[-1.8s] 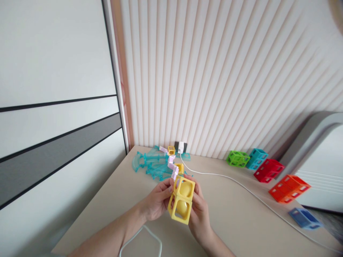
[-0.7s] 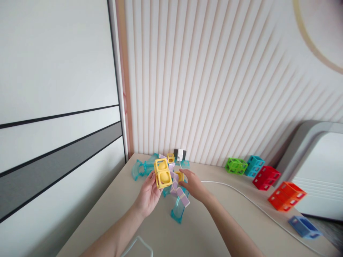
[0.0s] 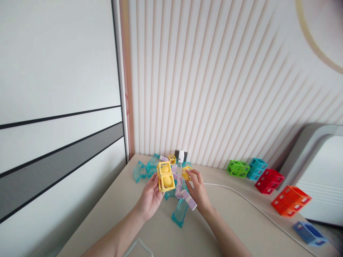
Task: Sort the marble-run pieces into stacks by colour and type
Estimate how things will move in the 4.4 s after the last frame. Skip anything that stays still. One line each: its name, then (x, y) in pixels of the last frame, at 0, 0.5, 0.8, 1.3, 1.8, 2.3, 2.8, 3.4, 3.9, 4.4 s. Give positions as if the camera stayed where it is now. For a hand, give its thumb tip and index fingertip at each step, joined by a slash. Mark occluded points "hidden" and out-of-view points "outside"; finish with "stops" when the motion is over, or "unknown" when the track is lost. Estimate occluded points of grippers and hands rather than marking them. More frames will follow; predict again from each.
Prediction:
yellow double-cube marble-run block: (166, 176) (172, 186) (172, 190) (173, 194) (170, 194) (168, 193) (168, 199) (167, 199) (169, 200) (171, 202)
yellow marble-run cube: (187, 173) (197, 177) (192, 188) (189, 192) (183, 198) (181, 201) (180, 202) (181, 205) (182, 206) (185, 210)
left hand: (159, 177)/(160, 173) (166, 183)/(166, 180) (167, 186)/(169, 182) (169, 187)/(172, 182) (175, 195)/(173, 182) (175, 205)/(169, 185) (167, 202)/(172, 186) (169, 205)/(173, 187) (170, 205)/(174, 190) (173, 209)/(177, 193)
right hand: (188, 179)/(185, 171) (198, 186)/(203, 175) (194, 197)/(199, 181) (193, 200)/(196, 186) (186, 209)/(183, 191) (184, 214)/(181, 199) (205, 190)/(194, 179) (168, 160)/(169, 157) (169, 162)/(171, 159) (170, 159)/(172, 155)

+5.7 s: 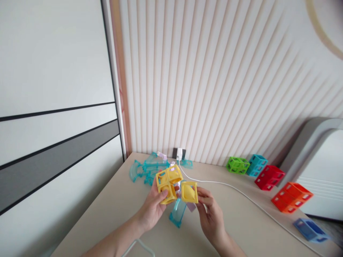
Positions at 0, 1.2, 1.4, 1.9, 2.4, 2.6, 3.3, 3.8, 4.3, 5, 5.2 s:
yellow double-cube marble-run block: (165, 186) (162, 186) (165, 189) (167, 197) (165, 193) (164, 191) (167, 193) (167, 193) (172, 195) (171, 193) (170, 192)
yellow marble-run cube: (175, 174) (173, 174) (176, 178) (180, 189) (179, 186) (178, 186) (183, 194) (182, 193) (187, 188) stops
yellow marble-run cube: (189, 192) (182, 193) (183, 195) (182, 208) (180, 204) (180, 205) (181, 211) (181, 211) (186, 207) (184, 204) (183, 205)
left hand: (167, 190)/(163, 170) (167, 191)/(156, 168) (169, 195)/(157, 170) (174, 206)/(162, 172) (172, 200)/(161, 171) (171, 201)/(160, 168) (177, 206)/(172, 185) (176, 205)/(172, 183) (165, 185)/(175, 179) (166, 184)/(175, 182) (171, 198)/(174, 182)
right hand: (200, 200)/(196, 201) (186, 203)/(185, 192) (183, 204)/(186, 200) (179, 221)/(183, 218) (185, 215)/(188, 212) (191, 209)/(191, 189) (183, 208)/(184, 192) (187, 206)/(184, 192) (192, 198)/(185, 189) (190, 197)/(184, 189) (188, 197)/(184, 188)

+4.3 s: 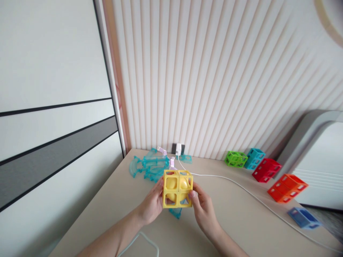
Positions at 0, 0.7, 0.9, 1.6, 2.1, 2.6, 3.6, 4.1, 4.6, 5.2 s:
yellow double-cube marble-run block: (171, 189) (170, 187) (170, 186) (172, 189) (177, 190) (179, 196) (179, 201) (180, 200) (179, 202) (178, 188)
yellow marble-run cube: (185, 181) (184, 181) (185, 181) (185, 185) (186, 185) (186, 186) (184, 189) (183, 188) (183, 189) (180, 178)
yellow marble-run cube: (185, 199) (183, 197) (182, 198) (183, 203) (187, 203) (184, 207) (182, 212) (181, 210) (179, 212) (183, 196)
left hand: (164, 179)/(174, 173) (165, 178)/(174, 177) (170, 192)/(173, 176) (179, 196)/(179, 183) (171, 206)/(179, 178) (175, 223)/(179, 179) (177, 231)/(180, 181) (177, 235)/(180, 181) unknown
right hand: (190, 191)/(184, 183) (188, 190)/(183, 182) (187, 191)/(183, 181) (179, 202)/(180, 183) (179, 204)/(191, 178) (182, 221)/(195, 182) (182, 228)/(196, 185) (184, 231)/(195, 184) (180, 230)/(194, 185) (182, 214)/(189, 184)

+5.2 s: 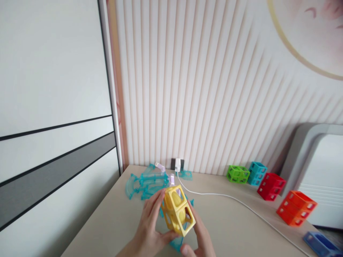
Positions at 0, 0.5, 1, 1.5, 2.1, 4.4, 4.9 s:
yellow double-cube marble-run block: (177, 212) (178, 210) (178, 217) (173, 207) (192, 198) (244, 186) (243, 189)
yellow marble-run cube: (180, 200) (191, 203) (195, 209) (188, 196) (206, 191) (255, 184) (254, 188)
yellow marble-run cube: (183, 221) (190, 221) (195, 231) (189, 214) (205, 209) (253, 193) (253, 195)
left hand: (176, 231)/(162, 194) (176, 229)/(165, 195) (169, 222)/(170, 202) (172, 222)/(168, 204) (171, 216)/(171, 195) (177, 239)/(184, 242) (176, 236)/(185, 236)
right hand: (183, 245)/(189, 206) (195, 219)/(199, 192) (200, 220)/(199, 196) (193, 212)/(191, 190) (212, 194)/(205, 181) (244, 188)/(249, 181) (221, 197)/(219, 187)

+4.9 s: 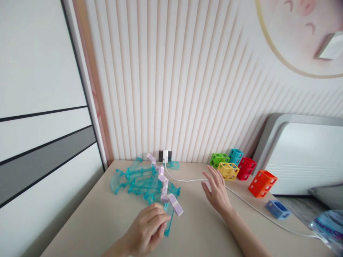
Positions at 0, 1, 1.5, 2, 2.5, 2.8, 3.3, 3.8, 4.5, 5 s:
lilac and white snake puzzle: (163, 181) (164, 181) (168, 180) (171, 181) (174, 182) (184, 184) (197, 185) (156, 199) (156, 177) (157, 177)
left hand: (162, 223)/(170, 221) (147, 198)/(153, 194) (152, 197)/(156, 191) (154, 199)/(159, 192) (155, 201)/(160, 198) (155, 201)/(161, 198) (157, 201)/(162, 191) (136, 188)/(146, 181) (139, 185)/(139, 180) (142, 187)/(142, 182)
right hand: (204, 182)/(203, 174) (171, 204)/(165, 197) (177, 201)/(172, 194) (181, 201)/(178, 196) (187, 202)/(183, 196) (198, 205)/(197, 199) (223, 226)/(232, 228) (189, 256)/(183, 249) (195, 194)/(190, 183) (197, 185)/(195, 199)

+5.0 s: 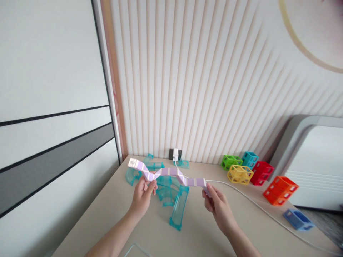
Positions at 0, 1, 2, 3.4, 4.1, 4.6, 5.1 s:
lilac and white snake puzzle: (169, 172) (168, 186) (159, 177) (148, 185) (137, 200) (133, 205) (142, 193)
left hand: (155, 179)/(155, 176) (155, 179)/(156, 170) (167, 191)/(167, 180) (171, 197)/(169, 191) (171, 198)/(169, 194) (171, 199)/(169, 195) (171, 198)/(169, 191)
right hand: (208, 183)/(205, 197) (204, 190)/(201, 185) (179, 199)/(175, 196) (182, 201)/(181, 193) (185, 195)/(184, 186) (185, 199)/(187, 189) (181, 203)/(190, 184)

